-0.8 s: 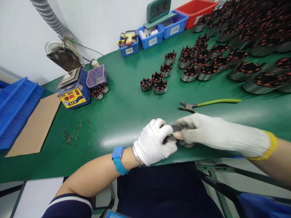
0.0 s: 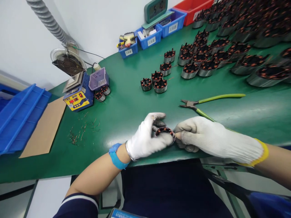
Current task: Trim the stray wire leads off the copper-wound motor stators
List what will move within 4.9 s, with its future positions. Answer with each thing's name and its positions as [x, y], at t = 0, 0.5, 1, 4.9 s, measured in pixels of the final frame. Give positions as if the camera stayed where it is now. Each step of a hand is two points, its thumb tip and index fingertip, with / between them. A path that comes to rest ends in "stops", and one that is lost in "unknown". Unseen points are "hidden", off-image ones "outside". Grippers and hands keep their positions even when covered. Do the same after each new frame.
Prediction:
copper-wound motor stator: [165, 135] [168, 127] [172, 142] [146, 125]
left hand: [171, 136]/[164, 116] [173, 132]/[166, 114] [173, 158]/[159, 143] [157, 133]/[145, 117]
right hand: [172, 136]/[185, 144] [170, 135]/[187, 142] [176, 134]/[193, 146] unknown

